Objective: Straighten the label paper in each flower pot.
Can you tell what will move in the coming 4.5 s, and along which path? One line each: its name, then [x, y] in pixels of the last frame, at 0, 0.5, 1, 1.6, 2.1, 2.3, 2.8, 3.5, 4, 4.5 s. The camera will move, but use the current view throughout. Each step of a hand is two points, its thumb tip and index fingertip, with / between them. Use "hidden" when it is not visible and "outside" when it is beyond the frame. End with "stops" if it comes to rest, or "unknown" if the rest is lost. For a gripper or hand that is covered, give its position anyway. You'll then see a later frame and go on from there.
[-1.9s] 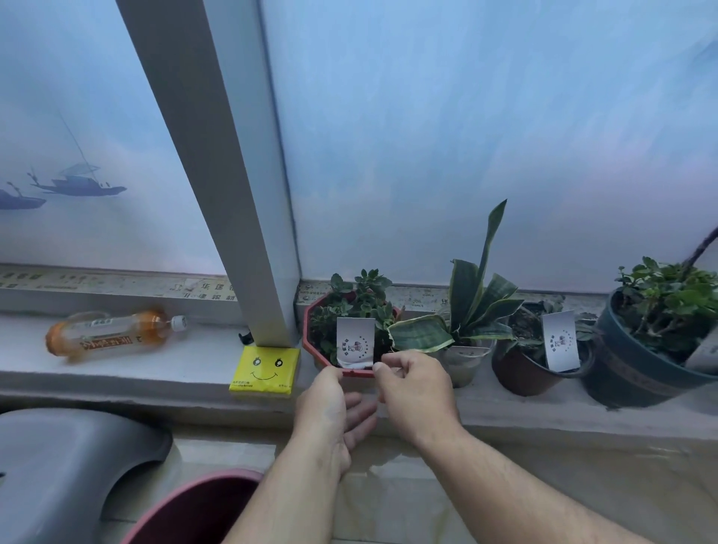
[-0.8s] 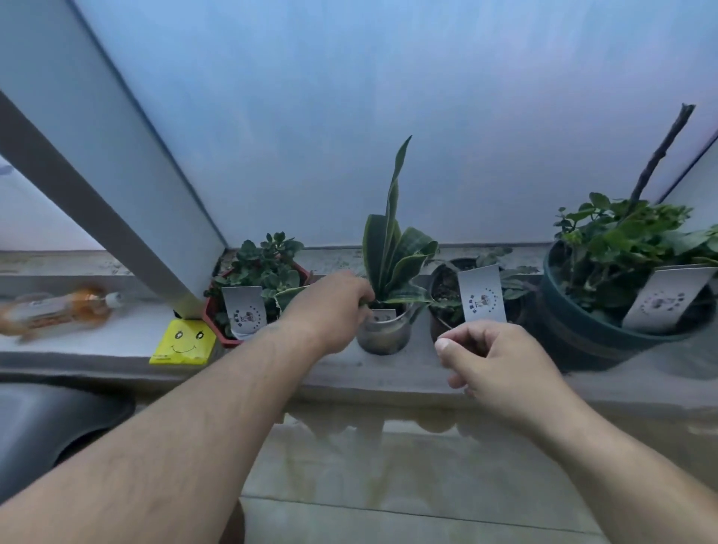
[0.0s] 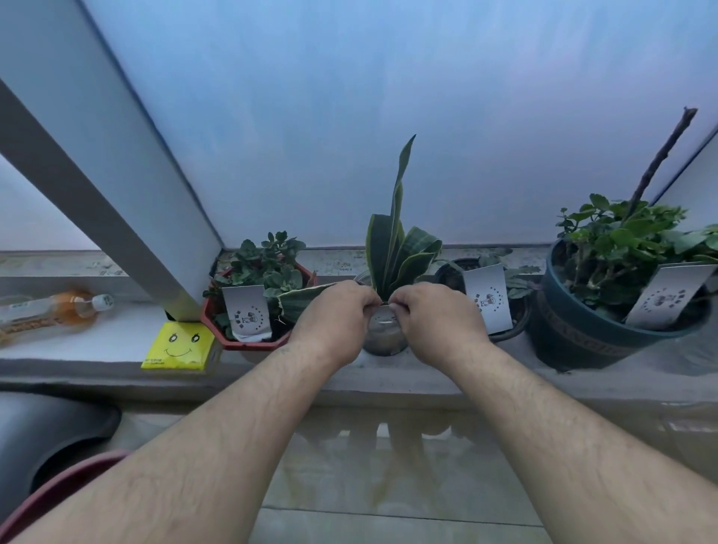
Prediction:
left hand: [369, 299]/[378, 306] [345, 304]/[352, 282] [377, 310]/[387, 309] [361, 307]/[375, 283] [443, 283]/[444, 270] [464, 274]/[456, 260] [470, 277]/[474, 263] [462, 324]/[430, 299] [451, 323]/[426, 304] [436, 303]/[432, 283]
right hand: [396, 297]/[392, 309] [419, 310]/[418, 291] [417, 308]/[411, 302] [416, 303]/[412, 298] [529, 279]/[522, 260] [520, 287]/[513, 258] [517, 278]/[507, 272] [523, 281]/[504, 266] [538, 290]/[523, 277] [477, 289]/[468, 290]

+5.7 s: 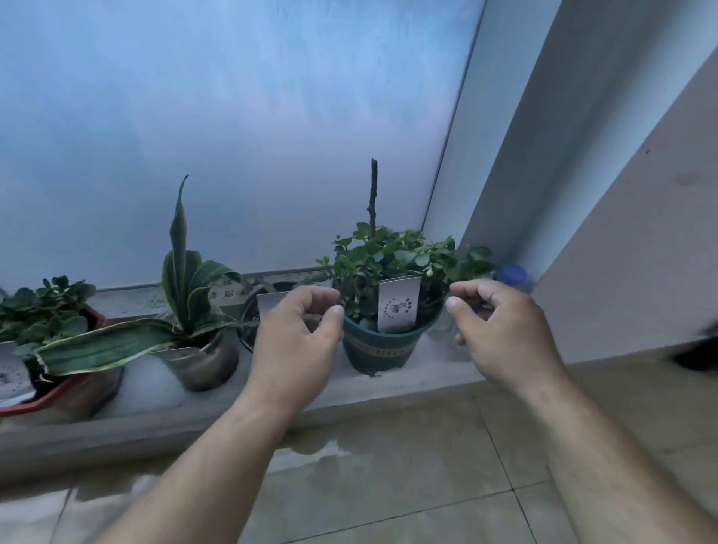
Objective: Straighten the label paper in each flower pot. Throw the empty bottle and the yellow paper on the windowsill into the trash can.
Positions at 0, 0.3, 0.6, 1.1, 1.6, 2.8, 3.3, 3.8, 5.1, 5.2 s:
clear water bottle with blue cap: [501, 286] [501, 286] [501, 286] [501, 286] [501, 286] [501, 286] [501, 286] [483, 315] outside outside
left hand: [336, 304]/[341, 297] [383, 296]/[384, 291] [384, 294]/[385, 302] [381, 299]/[383, 304] [363, 309]/[368, 303] [265, 373]/[277, 360] [278, 369]/[284, 354] [327, 354]/[331, 338] unknown
right hand: [452, 297]/[446, 290] [415, 297]/[406, 293] [423, 288]/[416, 294] [422, 299]/[412, 302] [424, 301]/[415, 299] [331, 389]/[324, 395] [361, 368]/[357, 376] [501, 290]/[503, 277] unknown

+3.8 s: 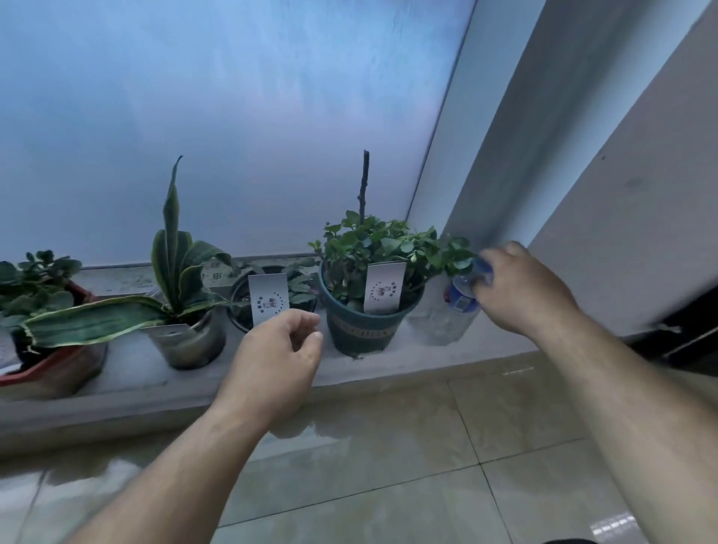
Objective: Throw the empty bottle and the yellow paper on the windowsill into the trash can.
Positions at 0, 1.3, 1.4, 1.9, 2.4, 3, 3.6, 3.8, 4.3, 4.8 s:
clear water bottle with blue cap: [458, 301] outside outside outside outside stops

